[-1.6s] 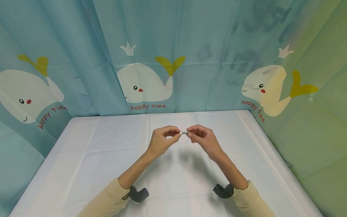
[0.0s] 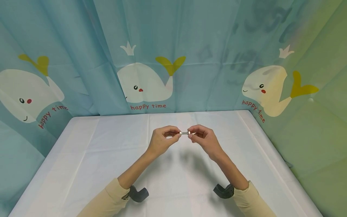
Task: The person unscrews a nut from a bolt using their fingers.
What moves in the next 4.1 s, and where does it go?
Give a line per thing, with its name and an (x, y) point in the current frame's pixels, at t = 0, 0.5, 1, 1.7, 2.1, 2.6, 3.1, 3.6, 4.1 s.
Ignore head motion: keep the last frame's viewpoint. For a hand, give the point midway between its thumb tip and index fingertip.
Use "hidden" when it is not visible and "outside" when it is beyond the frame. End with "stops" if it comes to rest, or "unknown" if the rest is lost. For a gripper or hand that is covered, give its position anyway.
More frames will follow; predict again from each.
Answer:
silver bolt: (184, 133) (184, 133) (179, 135) (171, 140) (169, 143) (167, 146) stops
small metal nut: (189, 133) (190, 133) (187, 136) (182, 141) (181, 144) (182, 147) stops
left hand: (180, 135) (179, 135) (175, 137) (168, 142) (166, 145) (164, 147) stops
right hand: (188, 135) (189, 135) (187, 138) (182, 143) (181, 146) (182, 148) stops

